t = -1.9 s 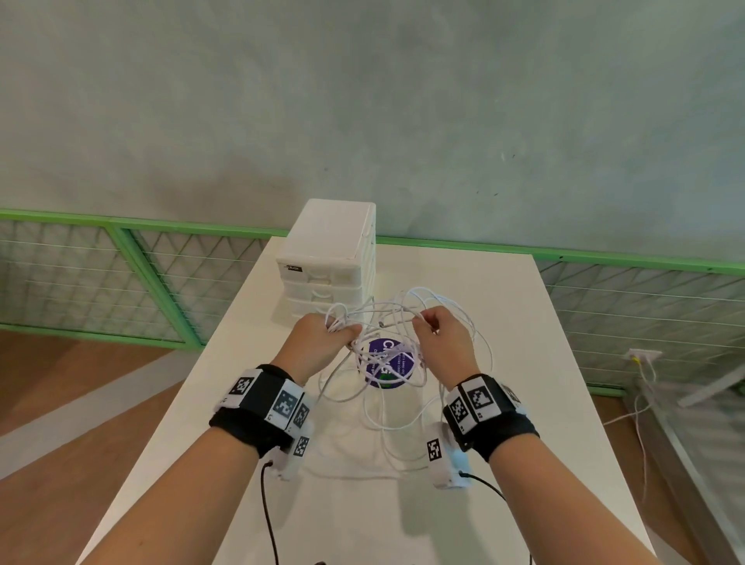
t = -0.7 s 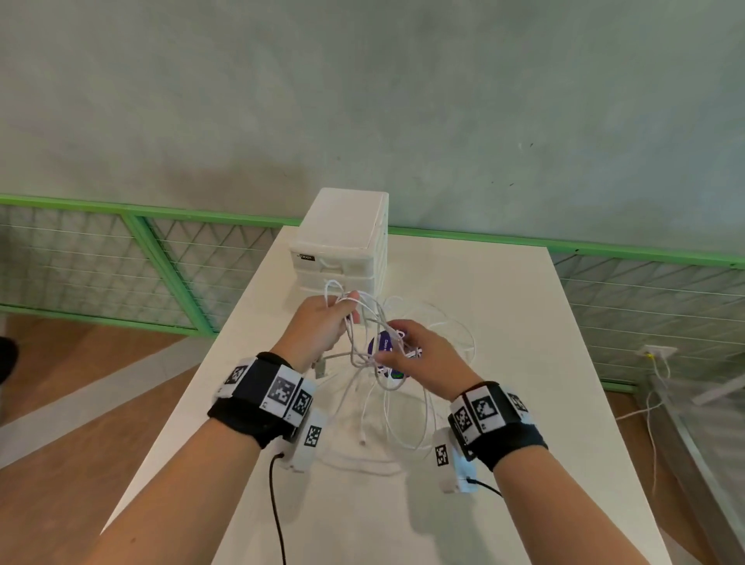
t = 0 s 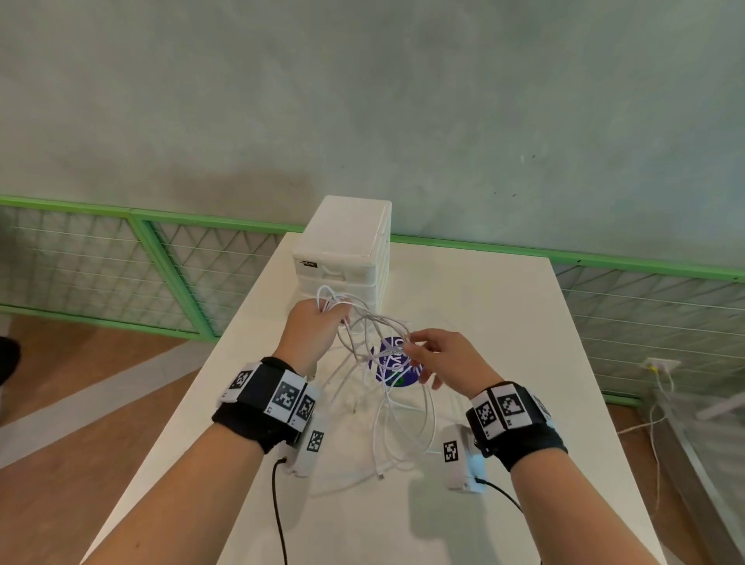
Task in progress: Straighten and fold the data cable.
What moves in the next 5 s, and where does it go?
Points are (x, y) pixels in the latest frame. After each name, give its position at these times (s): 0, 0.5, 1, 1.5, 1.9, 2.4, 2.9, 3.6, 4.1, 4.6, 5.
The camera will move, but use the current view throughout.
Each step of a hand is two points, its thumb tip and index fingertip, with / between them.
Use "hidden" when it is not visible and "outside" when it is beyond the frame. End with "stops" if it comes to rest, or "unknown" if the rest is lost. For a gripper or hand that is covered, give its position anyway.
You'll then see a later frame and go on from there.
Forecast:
tangled white data cable: (372, 350) (387, 351) (397, 362) (402, 329) (405, 331) (405, 349) (397, 352) (394, 353) (397, 353) (393, 360) (397, 365)
left hand: (348, 304)/(345, 323) (386, 303)/(378, 340) (378, 290)/(366, 329) (336, 263)/(329, 299) (347, 270)/(341, 307) (355, 284)/(356, 318) (333, 278)/(344, 309) (347, 294)/(356, 323) (387, 352)/(366, 361) (330, 368)/(312, 373) (348, 362)/(331, 370)
right hand: (404, 344)/(405, 344) (396, 341)/(418, 344) (414, 331)/(429, 302) (432, 352)/(416, 332) (421, 359)/(446, 296) (453, 333)/(456, 340) (464, 354)/(451, 392) (422, 408)/(412, 412) (413, 294)/(401, 310) (546, 263)/(516, 266) (498, 290)/(477, 287)

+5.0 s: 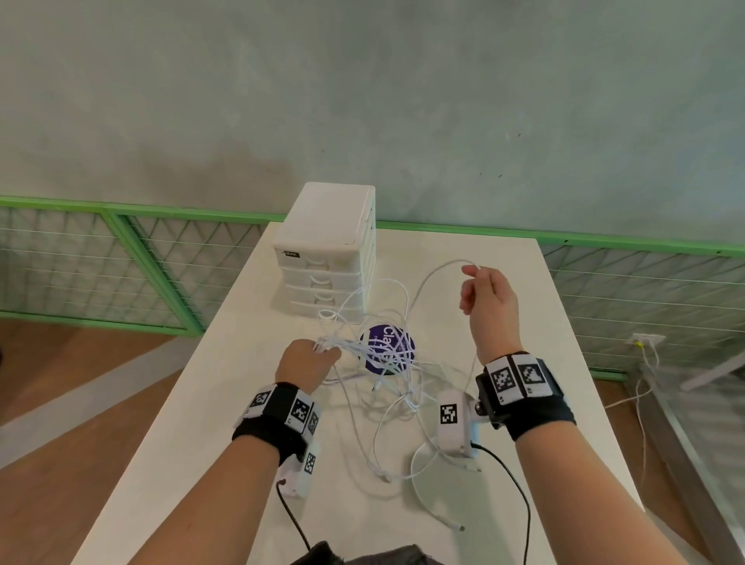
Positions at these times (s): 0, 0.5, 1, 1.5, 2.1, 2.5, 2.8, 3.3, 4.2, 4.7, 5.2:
tangled white data cable: (384, 355) (382, 405) (386, 363) (391, 335) (378, 331) (394, 345) (392, 352) (352, 339) (369, 349) (364, 330) (370, 329)
left hand: (334, 353)/(316, 363) (325, 394)/(310, 399) (349, 287)/(345, 318) (350, 265)/(361, 294) (347, 269)/(358, 306) (370, 302)/(366, 330) (373, 311)/(368, 336) (285, 303)/(288, 324) (326, 298)/(323, 324) (296, 270)/(303, 294) (345, 264)/(353, 281)
right hand: (484, 274)/(462, 272) (575, 237)/(572, 214) (509, 305)/(493, 295) (437, 306)/(433, 304) (382, 337)/(378, 342) (422, 285)/(426, 286) (367, 296)/(377, 310) (502, 320)/(494, 326) (402, 310)/(405, 312) (494, 319)/(493, 324) (387, 309)/(397, 295)

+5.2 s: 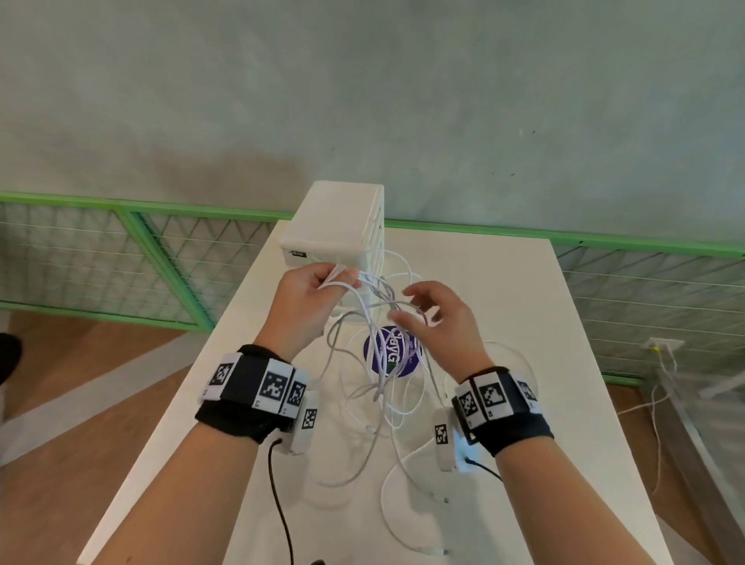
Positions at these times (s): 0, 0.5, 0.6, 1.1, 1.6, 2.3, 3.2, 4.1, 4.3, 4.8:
tangled white data cable: (375, 332) (383, 332) (382, 330) (384, 325) (384, 301) (385, 305) (386, 328) (376, 354) (376, 354) (381, 360)
left hand: (350, 266)/(358, 283) (387, 327)/(364, 333) (378, 326)/(352, 334) (355, 273)/(368, 292) (373, 221)/(388, 261) (381, 229)/(394, 276) (325, 249)/(332, 274) (347, 280)/(361, 293) (344, 281)/(353, 302) (340, 291)/(338, 316)
right hand: (393, 312)/(404, 297) (405, 286)/(391, 289) (411, 277)/(394, 278) (428, 294)/(434, 310) (373, 384)/(386, 333) (346, 389)/(350, 346) (446, 349)/(447, 352) (382, 313)/(379, 296) (385, 322)/(379, 329) (404, 336)/(402, 332)

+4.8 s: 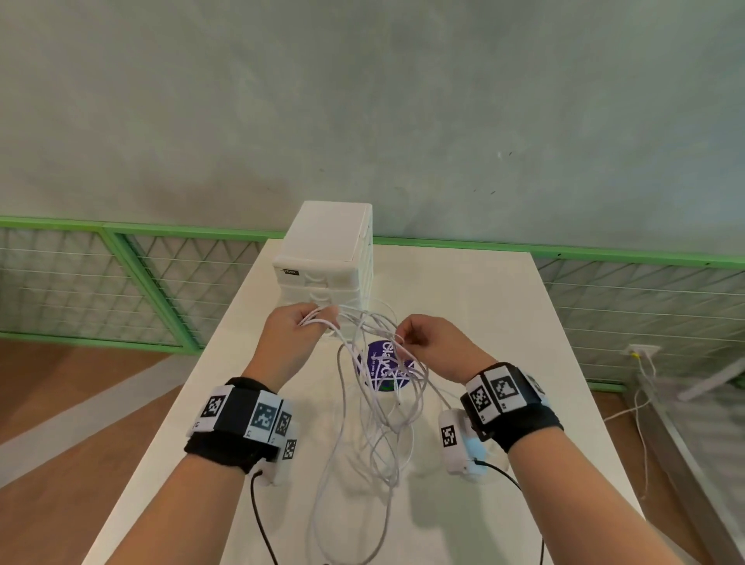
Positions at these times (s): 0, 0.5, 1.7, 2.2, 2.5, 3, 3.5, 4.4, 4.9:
tangled white data cable: (377, 373) (369, 343) (373, 321) (372, 322) (366, 331) (366, 343) (371, 335) (381, 343) (375, 331)
left hand: (336, 307)/(334, 331) (388, 324)/(371, 337) (357, 276)/(361, 297) (344, 294)/(345, 315) (323, 294)/(327, 315) (345, 302)/(347, 318) (355, 303)/(358, 310) (383, 319)/(377, 339) (367, 316)/(359, 335)
right hand: (398, 349)/(396, 345) (387, 312)/(385, 300) (390, 341)/(391, 352) (458, 281)/(446, 292) (457, 305)/(443, 296) (452, 290)/(441, 291) (402, 331)/(400, 337) (403, 317)/(404, 315) (446, 299)/(444, 299)

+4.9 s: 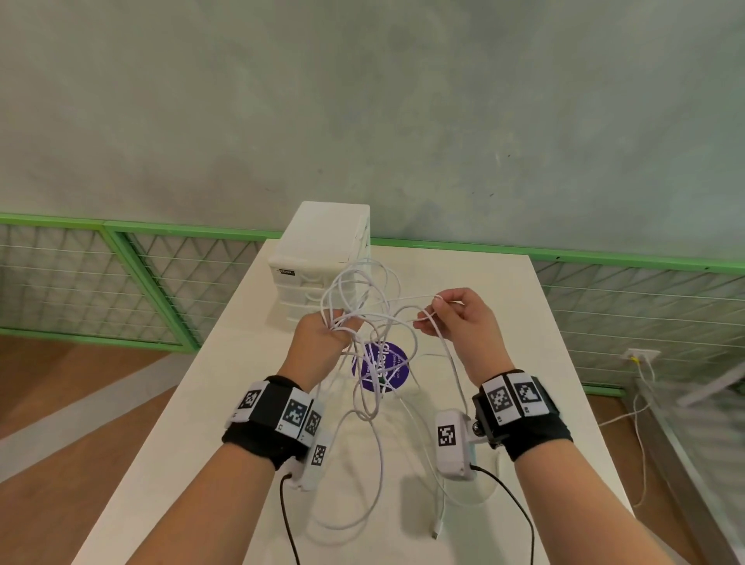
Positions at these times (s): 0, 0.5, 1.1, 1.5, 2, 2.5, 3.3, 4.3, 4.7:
tangled white data cable: (367, 332) (356, 340) (356, 341) (346, 337) (354, 338) (351, 338) (356, 347) (387, 361) (377, 361)
left hand: (359, 317)/(351, 336) (339, 315)/(344, 321) (340, 328)/(340, 343) (317, 330)/(326, 327) (330, 324)/(342, 316) (327, 340)/(328, 349) (330, 317)/(324, 328) (386, 343)/(369, 355) (380, 311)/(345, 321)
right hand: (438, 300)/(436, 301) (416, 366)/(415, 363) (439, 309)/(422, 305) (428, 308)/(444, 327) (403, 373)/(400, 386) (463, 297)/(451, 299) (462, 323)/(454, 349) (411, 302)/(398, 291) (434, 319)/(436, 326)

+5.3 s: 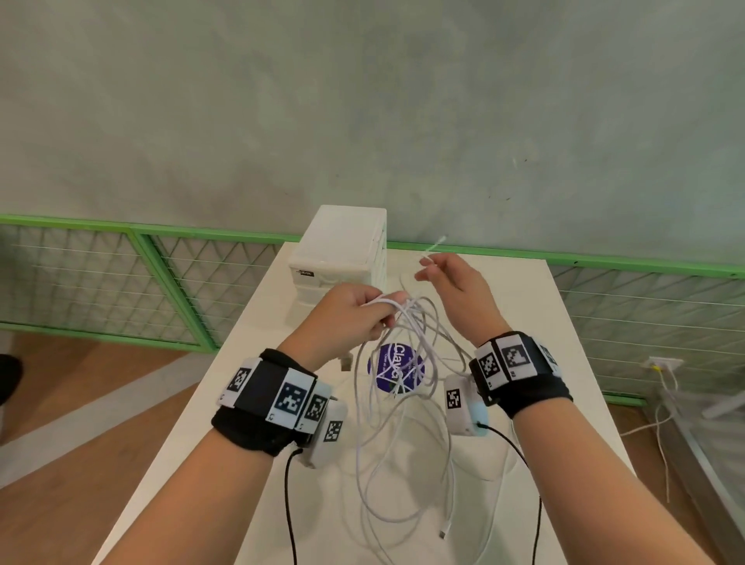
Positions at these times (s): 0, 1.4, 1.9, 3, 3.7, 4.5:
tangled white data cable: (403, 355) (396, 349) (391, 345) (393, 363) (402, 358) (396, 365)
left hand: (403, 291)/(389, 324) (373, 301)/(378, 321) (348, 299)/(350, 312) (372, 289)/(385, 304) (327, 280)/(342, 292) (376, 301)/(353, 327)
right hand: (430, 266)/(422, 260) (405, 320)/(401, 305) (431, 332)/(426, 338) (396, 343)/(389, 330) (464, 349)/(475, 336) (397, 329)/(396, 334)

